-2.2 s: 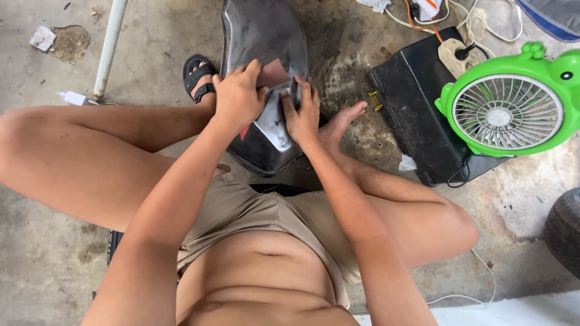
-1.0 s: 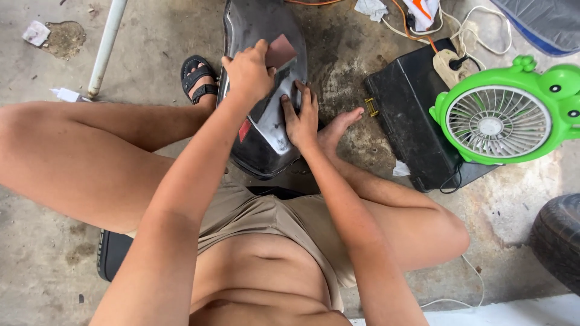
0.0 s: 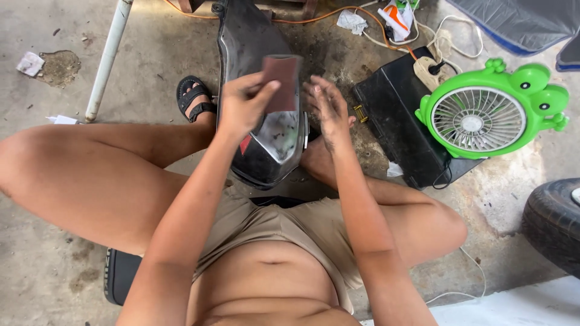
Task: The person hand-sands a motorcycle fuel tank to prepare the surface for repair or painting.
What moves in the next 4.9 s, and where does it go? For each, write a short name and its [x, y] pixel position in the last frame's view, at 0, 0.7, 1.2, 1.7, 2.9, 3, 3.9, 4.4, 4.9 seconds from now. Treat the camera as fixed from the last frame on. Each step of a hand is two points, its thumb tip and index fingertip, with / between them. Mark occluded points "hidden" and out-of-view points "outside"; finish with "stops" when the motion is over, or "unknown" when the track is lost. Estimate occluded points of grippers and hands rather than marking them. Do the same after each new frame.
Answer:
reddish-brown sandpaper: [280, 83] [329, 86] [319, 83] [322, 89] [313, 81] [311, 81] [265, 114] [249, 105] [254, 123]
dark gray tank-like vehicle part: [259, 92] [259, 92] [259, 92] [259, 92] [259, 92] [259, 92] [250, 94] [241, 90] [241, 92]
left hand: [278, 83]/[276, 76] [313, 84]/[316, 79] [313, 90]/[309, 77] [311, 104]/[304, 106] [304, 93]/[303, 72] [303, 93]/[302, 75] [224, 63]/[218, 52] [229, 64]/[223, 65] [234, 69]/[230, 70]
right hand: [319, 88]/[315, 77] [366, 87]/[354, 79] [337, 97]/[344, 80] [344, 104]/[371, 77] [332, 98]/[330, 95] [330, 99]/[328, 96] [284, 134]/[261, 117] [249, 124]/[242, 117] [243, 147]/[244, 132]

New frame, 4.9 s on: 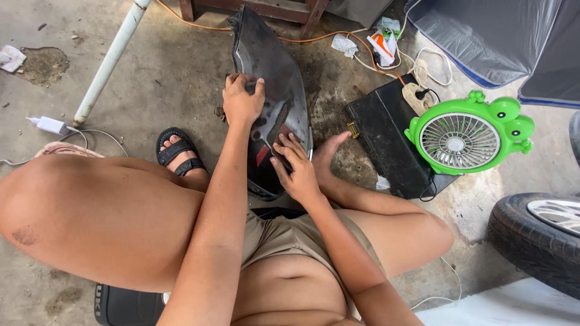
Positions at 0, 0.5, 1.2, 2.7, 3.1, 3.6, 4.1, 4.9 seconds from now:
reddish-brown sandpaper: [284, 136] [283, 135] [287, 117] [284, 137] [290, 113] [293, 103] [294, 98] [282, 127]
right hand: [273, 158]/[272, 144] [278, 150]/[271, 139] [283, 129]/[282, 116] [277, 155]/[273, 141] [285, 126]/[285, 114] [286, 113]/[283, 108] [288, 106]/[285, 97] [274, 143]/[270, 133]

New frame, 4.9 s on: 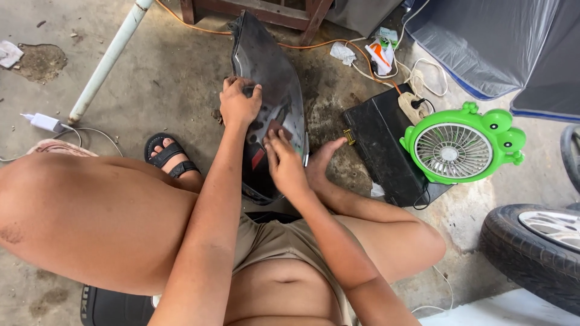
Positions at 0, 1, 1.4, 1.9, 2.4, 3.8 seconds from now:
reddish-brown sandpaper: [276, 131] [278, 135] [284, 129] [283, 125] [279, 133] [284, 116]
right hand: [268, 147]/[264, 137] [268, 152]/[267, 141] [275, 142]/[274, 132] [273, 139]/[271, 128] [271, 146]/[271, 132] [276, 127]/[274, 117]

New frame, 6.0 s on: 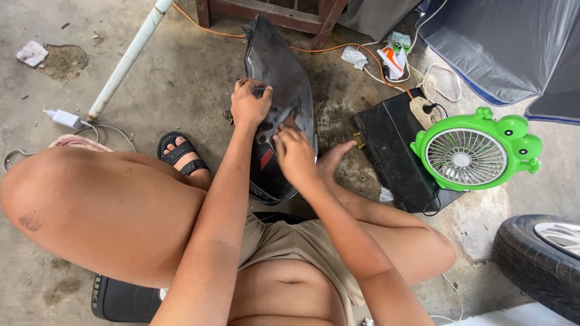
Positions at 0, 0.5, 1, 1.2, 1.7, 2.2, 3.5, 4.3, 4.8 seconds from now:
reddish-brown sandpaper: [288, 126] [299, 112] [293, 122] [301, 117] [291, 123] [292, 123] [295, 126] [297, 117] [296, 119]
right hand: [276, 134]/[278, 136] [288, 120]/[289, 123] [285, 135]/[287, 135] [292, 125]/[293, 126] [286, 134]/[285, 131] [284, 138]/[283, 133] [286, 144]/[284, 135] [289, 135]/[287, 129] [286, 137]/[284, 129]

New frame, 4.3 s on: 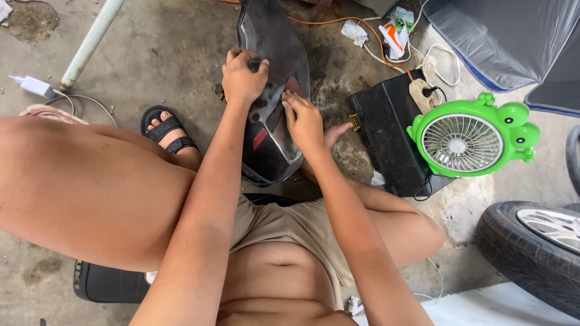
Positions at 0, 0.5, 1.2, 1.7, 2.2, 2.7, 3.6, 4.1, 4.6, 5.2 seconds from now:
reddish-brown sandpaper: [294, 89] [292, 91] [291, 84] [313, 117] [334, 129] [335, 135] [306, 89] [299, 96] [287, 110] [280, 106]
right hand: [284, 109]/[282, 102] [281, 111]/[279, 102] [281, 103]/[281, 98] [324, 120]/[316, 115] [345, 133]/[348, 124] [344, 134]/[347, 127] [308, 72]/[314, 64] [286, 90]/[308, 96] [278, 109]/[299, 112] [268, 97]/[285, 100]

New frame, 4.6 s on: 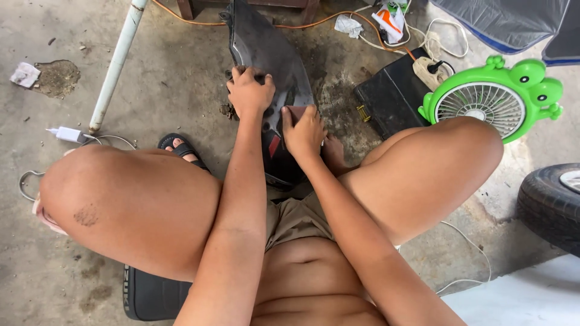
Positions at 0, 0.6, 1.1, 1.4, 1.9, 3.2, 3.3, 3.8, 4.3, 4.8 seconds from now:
reddish-brown sandpaper: [295, 114] [288, 111] [293, 109] [297, 100] [293, 100] [301, 90] [297, 110] [292, 107] [293, 105] [297, 96]
right hand: [287, 114]/[307, 114] [275, 105]/[292, 105] [283, 105]/[299, 108] [287, 97]/[300, 103] [282, 97]/[296, 102] [292, 86]/[305, 92] [286, 105]/[302, 109] [282, 101]/[297, 105] [283, 97]/[298, 100] [288, 91]/[303, 94]

